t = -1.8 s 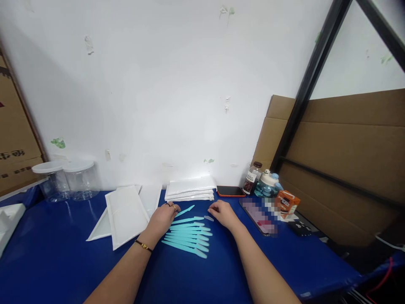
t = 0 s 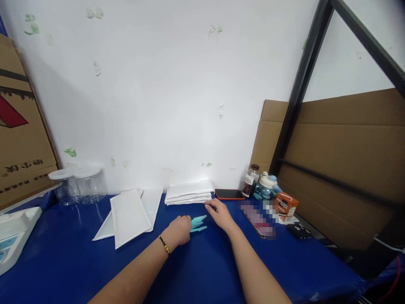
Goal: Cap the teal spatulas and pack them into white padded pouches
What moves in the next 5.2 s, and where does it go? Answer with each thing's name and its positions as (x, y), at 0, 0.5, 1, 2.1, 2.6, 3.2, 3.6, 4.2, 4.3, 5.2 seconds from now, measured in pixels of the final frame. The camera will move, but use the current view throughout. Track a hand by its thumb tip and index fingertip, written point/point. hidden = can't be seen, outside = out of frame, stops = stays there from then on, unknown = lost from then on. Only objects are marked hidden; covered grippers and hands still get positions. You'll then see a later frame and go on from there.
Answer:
white padded pouch: (130, 217) (130, 217) (130, 217) (151, 219) (174, 274) (171, 266) (176, 270) (178, 266) (178, 266) (173, 256)
bunch of teal spatulas: (196, 224) (194, 203) (195, 215) (208, 214) (217, 203) (235, 181) (197, 197) (192, 200) (191, 202) hidden
right hand: (207, 205)/(203, 205) (190, 202)/(186, 190) (182, 223)/(184, 209) (198, 206)/(200, 206) (201, 220)/(205, 213) (228, 165)/(214, 177) (180, 202)/(174, 198) (189, 196)/(188, 199) (190, 196)/(188, 196) (199, 208)/(193, 200)

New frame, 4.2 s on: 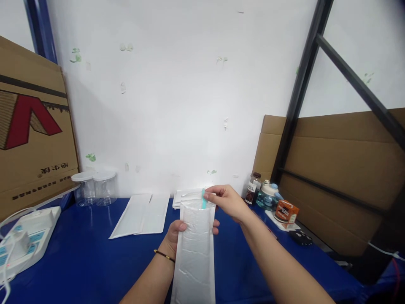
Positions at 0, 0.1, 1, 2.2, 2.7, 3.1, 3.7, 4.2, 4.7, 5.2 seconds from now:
white padded pouch: (195, 255) (195, 255) (190, 247) (196, 214) (195, 193) (200, 189) stops
white padded pouch: (130, 215) (130, 215) (130, 215) (130, 215) (134, 207) (133, 207) (184, 206) (196, 193) (189, 191) (149, 205)
left hand: (187, 228)/(212, 215) (187, 228)/(211, 215) (195, 218)/(199, 224) (171, 204)/(170, 206) (138, 218)/(127, 210) (132, 216)/(126, 207) (155, 203)/(174, 204) (196, 180)/(191, 169) (180, 179)/(178, 171) (136, 195)/(140, 188)
right hand: (204, 196)/(202, 199) (205, 196)/(201, 197) (212, 207)/(205, 200) (215, 189)/(213, 192) (214, 187)/(216, 188) (220, 192)/(223, 187) (211, 202)/(206, 203) (209, 206)/(200, 206) (205, 207)/(203, 215) (218, 209)/(217, 217)

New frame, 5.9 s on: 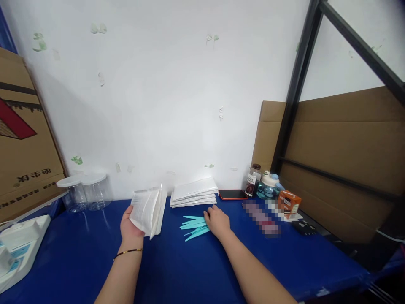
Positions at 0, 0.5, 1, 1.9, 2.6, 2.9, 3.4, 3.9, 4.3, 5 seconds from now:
white padded pouch: (147, 209) (145, 207) (150, 218) stops
left hand: (134, 205)/(140, 197) (140, 210)/(139, 209) (151, 217)/(154, 209) (187, 209)/(187, 211) (187, 211)/(187, 213) (188, 211)/(189, 209) (190, 214)/(191, 217) (192, 219)/(191, 220) (184, 211)/(183, 214) (191, 217)/(190, 218)
right hand: (206, 211)/(208, 215) (206, 212)/(209, 217) (212, 214)/(210, 218) (217, 210)/(215, 209) (218, 208)/(217, 208) (215, 214)/(214, 212) (213, 215)/(213, 214) (211, 223)/(210, 221) (217, 212)/(217, 213) (205, 219)/(207, 219)

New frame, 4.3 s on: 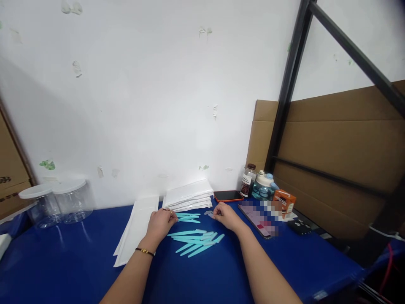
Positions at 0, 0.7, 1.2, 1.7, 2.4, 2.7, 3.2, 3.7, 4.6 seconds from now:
left hand: (177, 219)/(176, 222) (186, 225)/(184, 226) (182, 222)/(182, 220) (189, 233)/(187, 235) (178, 223)/(178, 221) (188, 238)/(186, 236) (178, 219)/(179, 222) (192, 238)/(191, 237) (182, 228)/(183, 225)
right hand: (213, 217)/(213, 217) (201, 226)/(203, 225) (210, 228)/(210, 226) (208, 228)/(208, 227) (210, 222)/(209, 219) (200, 237)/(200, 236) (214, 219)/(213, 219) (207, 237)/(206, 235) (210, 226)/(210, 223)

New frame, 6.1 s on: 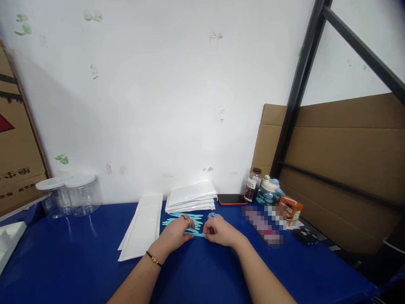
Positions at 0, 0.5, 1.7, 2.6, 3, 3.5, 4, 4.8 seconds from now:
teal spatula: (195, 234) (186, 242) (196, 254) stops
teal spatula: hidden hidden hidden (184, 234) (190, 236) (194, 240) (187, 248) (187, 248)
left hand: (191, 236)/(194, 232) (177, 243)/(178, 244) (188, 244)/(187, 240) (182, 231)/(183, 230) (184, 235)/(183, 236) (190, 240)/(188, 242) (177, 226)/(179, 222) (184, 233)/(184, 236)
right hand: (209, 238)/(206, 238) (225, 221)/(223, 221) (213, 234)/(211, 236) (211, 231)/(210, 233) (208, 234)/(206, 236) (206, 239)/(203, 240) (225, 226)/(222, 224) (209, 233)/(207, 234)

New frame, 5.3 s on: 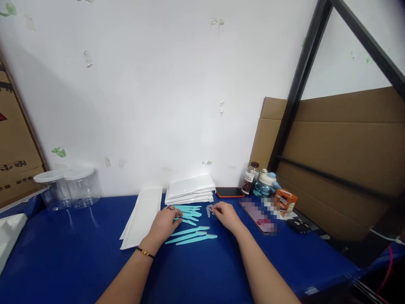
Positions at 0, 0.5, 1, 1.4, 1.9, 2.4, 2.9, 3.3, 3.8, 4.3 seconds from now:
right hand: (213, 212)/(211, 214) (210, 215)/(207, 215) (209, 213)/(206, 214) (202, 223)/(197, 225) (225, 213)/(219, 211) (213, 223)/(212, 221) (203, 224)/(200, 225) (199, 217)/(199, 216) (219, 210)/(217, 209) (214, 219)/(212, 220)

